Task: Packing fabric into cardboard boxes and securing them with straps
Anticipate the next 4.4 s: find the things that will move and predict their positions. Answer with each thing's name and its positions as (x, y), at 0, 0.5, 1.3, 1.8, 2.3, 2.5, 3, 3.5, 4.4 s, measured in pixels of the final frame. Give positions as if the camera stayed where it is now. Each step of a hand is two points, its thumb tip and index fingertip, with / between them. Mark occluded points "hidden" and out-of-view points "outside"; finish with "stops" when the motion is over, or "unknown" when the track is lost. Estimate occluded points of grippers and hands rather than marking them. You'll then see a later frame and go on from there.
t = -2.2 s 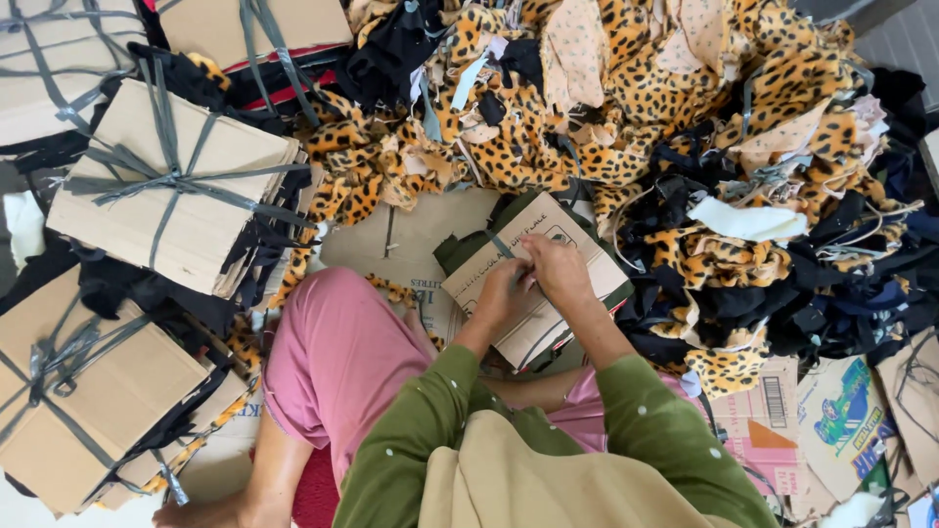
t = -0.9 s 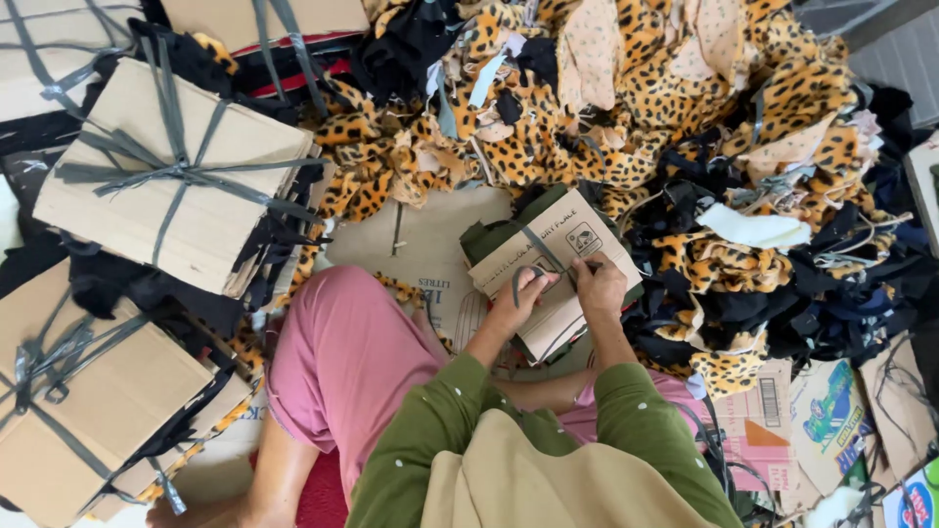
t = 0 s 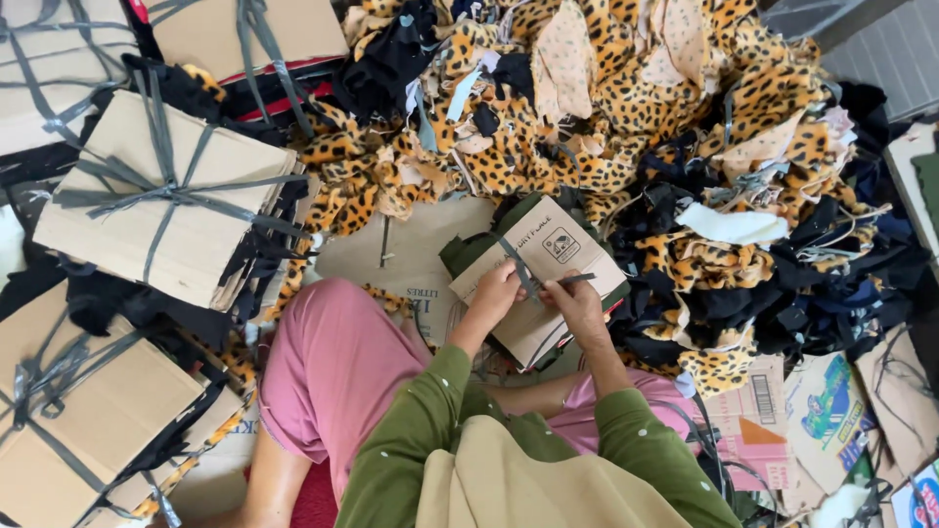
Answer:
left hand: (520, 273)/(525, 272) (530, 277)/(536, 257) (491, 281)/(478, 274) (506, 270)/(471, 228) (487, 269)/(485, 241) (472, 277)/(471, 256) (529, 294)/(516, 269) (544, 291)/(543, 294) (543, 291)/(533, 297)
right hand: (541, 284)/(549, 285) (544, 283)/(552, 283) (549, 281)/(560, 284) (550, 285)/(563, 288) (539, 294)/(531, 287) (547, 289)/(542, 282) (553, 292)/(550, 283) (544, 298)/(539, 292) (571, 263)/(584, 264)

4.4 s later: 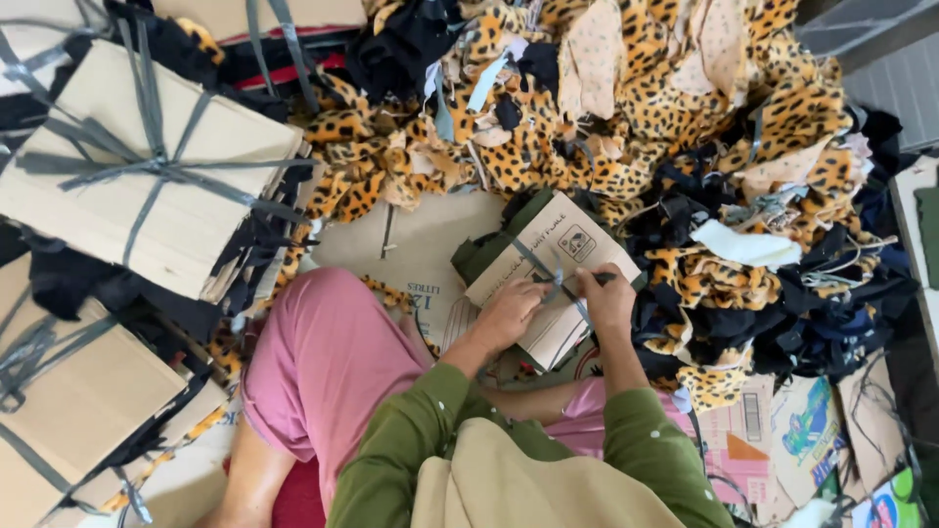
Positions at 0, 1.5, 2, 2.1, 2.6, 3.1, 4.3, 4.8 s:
gray plastic strap: (555, 280) (542, 284) (542, 281) (544, 280) (549, 275) (552, 267) (537, 291) (525, 276)
left hand: (551, 303)/(540, 308) (535, 295)/(532, 295) (537, 296)/(539, 284) (541, 296)/(544, 281) (537, 289)/(536, 262) (546, 287)/(542, 258) (461, 280)/(457, 258) (445, 331)/(452, 314)
right hand: (578, 272)/(590, 275) (556, 291)/(554, 290) (554, 282)/(554, 277) (555, 281)/(557, 275) (560, 286)/(564, 279) (564, 278)/(563, 270) (501, 334)/(492, 330) (470, 318)/(475, 304)

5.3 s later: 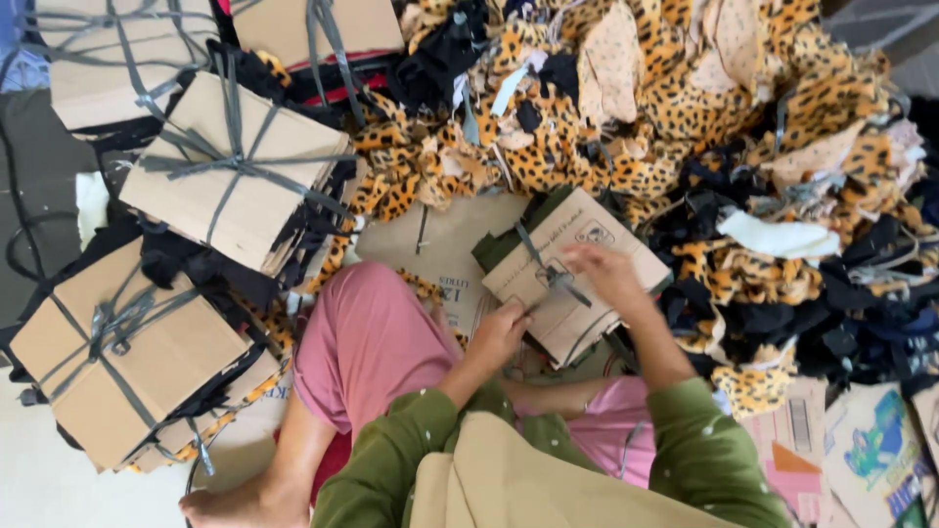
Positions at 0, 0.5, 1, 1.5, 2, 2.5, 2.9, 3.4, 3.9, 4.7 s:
cardboard-covered bundle of green and red fabric: (572, 274) (572, 274) (547, 286) (550, 284) (540, 286) (538, 288) (534, 289) (554, 274) (556, 271) (544, 277)
gray plastic strap: (550, 274) (553, 255) (537, 259) (567, 280) (554, 278) (539, 293) (539, 289) (548, 275) (556, 268) (555, 269)
left hand: (532, 318)/(528, 319) (514, 306)/(525, 301) (499, 279)/(508, 290) (535, 301)/(529, 302) (530, 306)/(522, 311) (531, 297)/(529, 304) (534, 297)/(533, 298) (518, 290)/(514, 298) (557, 289)/(555, 298) (548, 266)/(554, 296)
right hand: (570, 257)/(565, 255) (600, 190)/(609, 194) (641, 263)/(641, 262) (555, 325)/(550, 319) (504, 306)/(505, 300) (546, 300)/(550, 294) (546, 284)/(553, 292) (589, 257)/(613, 251) (597, 250)/(604, 253) (594, 254)/(603, 261)

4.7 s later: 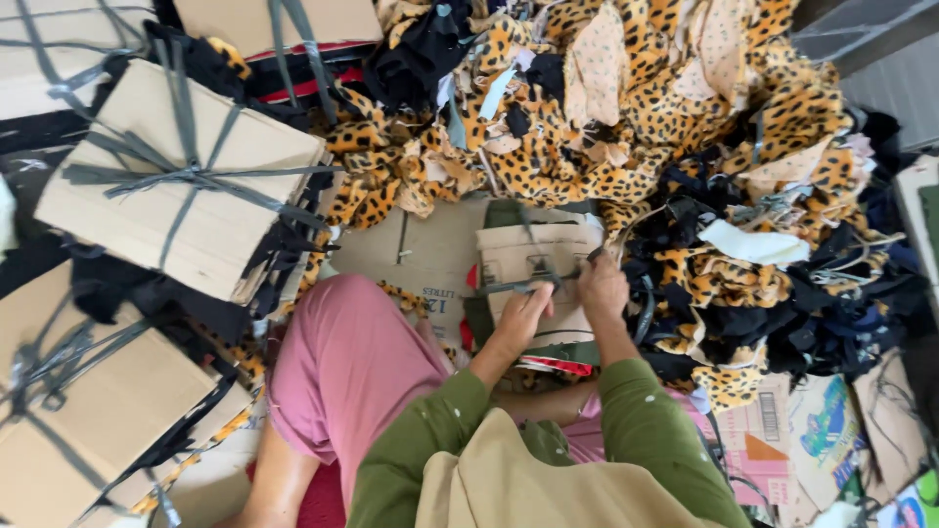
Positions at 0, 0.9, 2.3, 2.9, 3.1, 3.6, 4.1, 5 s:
cardboard-covered bundle of green and red fabric: (537, 286) (523, 284) (535, 286) (575, 325) (553, 358) (528, 367) stops
gray plastic strap: (549, 279) (522, 287) (531, 276) (567, 299) (535, 329) (532, 337) (538, 336) (541, 328)
left hand: (549, 281)/(554, 311) (521, 298)/(519, 308) (493, 293)/(463, 255) (494, 315)/(450, 253) (498, 360)/(475, 309) (526, 341)/(533, 329) (544, 346)/(539, 353) (540, 336)/(530, 341)
right hand: (584, 261)/(592, 268) (547, 276)/(552, 282) (534, 283)/(540, 283) (589, 291)/(587, 294) (555, 328)/(556, 330) (533, 337)/(534, 340) (545, 330)/(550, 331) (544, 330)/(545, 328)

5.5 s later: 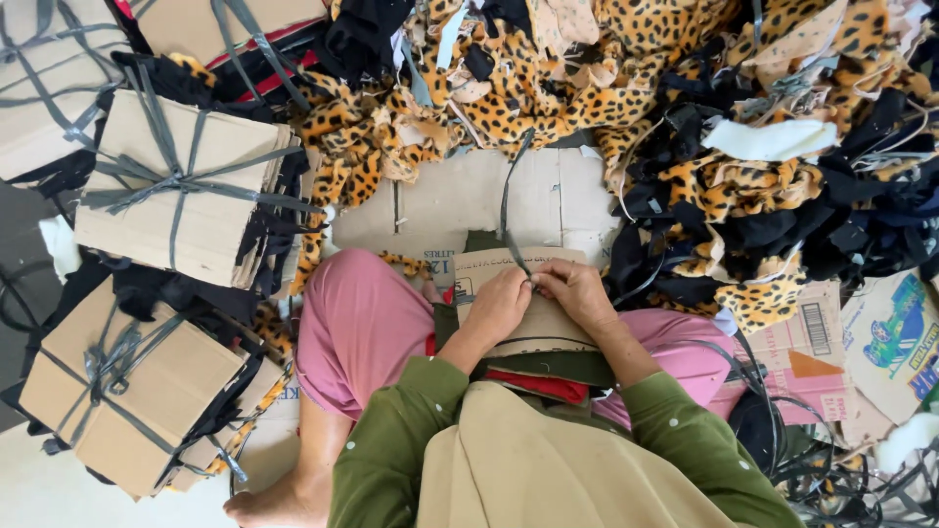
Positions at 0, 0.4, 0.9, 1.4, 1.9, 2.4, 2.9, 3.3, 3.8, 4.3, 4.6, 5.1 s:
cardboard-covered bundle of green and red fabric: (525, 312) (529, 312) (527, 309) (524, 309) (528, 309) (526, 312) (616, 282) (658, 290) (705, 268) (731, 289) (716, 225) (788, 184)
gray plastic strap: (530, 276) (532, 282) (531, 280) (530, 280) (536, 287) (519, 302) (621, 266) (664, 271) (729, 250) (754, 267) (736, 204) (804, 170)
gray plastic strap: (506, 188) (506, 188) (506, 188) (506, 188) (506, 188) (506, 188) (506, 188) (532, 186) (569, 175) (537, 204) (489, 210) (453, 216)
left hand: (530, 285)/(525, 287) (536, 286)/(528, 290) (529, 290)/(524, 282) (526, 286)/(522, 283) (529, 303)/(524, 287) (480, 272)/(483, 270) (493, 222)/(478, 224) (555, 211)/(536, 219) (543, 198)/(544, 168) (495, 183)/(497, 180) (373, 229)/(380, 222) (370, 217)/(383, 220)
right hand: (533, 278)/(532, 275) (535, 288)/(535, 293) (529, 280)/(531, 284) (530, 275)/(531, 280) (557, 277)/(556, 272) (519, 300)/(546, 303) (613, 272)/(646, 282) (674, 276)/(704, 290) (749, 257)/(761, 269) (785, 277)/(792, 274) (771, 211)/(786, 228) (806, 175)/(853, 197)

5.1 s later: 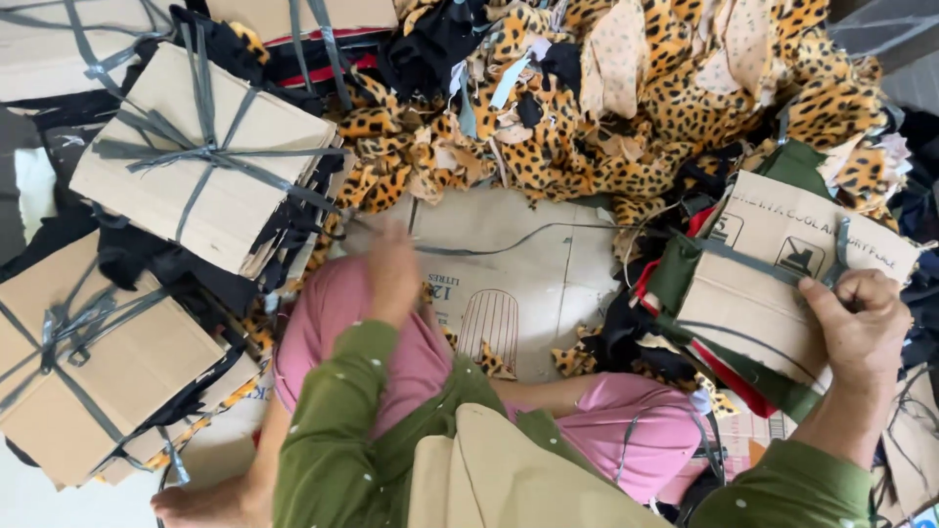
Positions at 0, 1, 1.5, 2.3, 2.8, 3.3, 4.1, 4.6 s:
cardboard-covered bundle of green and red fabric: (785, 286) (805, 323) (807, 291) (541, 282) (538, 280) (537, 275) (613, 264) (542, 277)
gray plastic strap: (807, 279) (823, 314) (830, 300) (535, 279) (538, 272) stops
gray plastic strap: (491, 249) (391, 241) (518, 299) (414, 248) (419, 244) (424, 243) (418, 265) (412, 244)
left hand: (395, 228)/(403, 232) (310, 197)/(327, 207) (559, 329)/(555, 308) (442, 297)/(437, 307) (436, 292)/(434, 303) (446, 273)/(437, 268) (440, 271)/(438, 267) (447, 263)/(445, 260)
right hand: (809, 284)/(847, 313) (837, 327)/(852, 348) (848, 315)/(872, 347) (537, 271)/(544, 262) (624, 183)/(631, 181) (606, 257)/(639, 255) (667, 319)/(664, 306) (524, 364)/(522, 377)

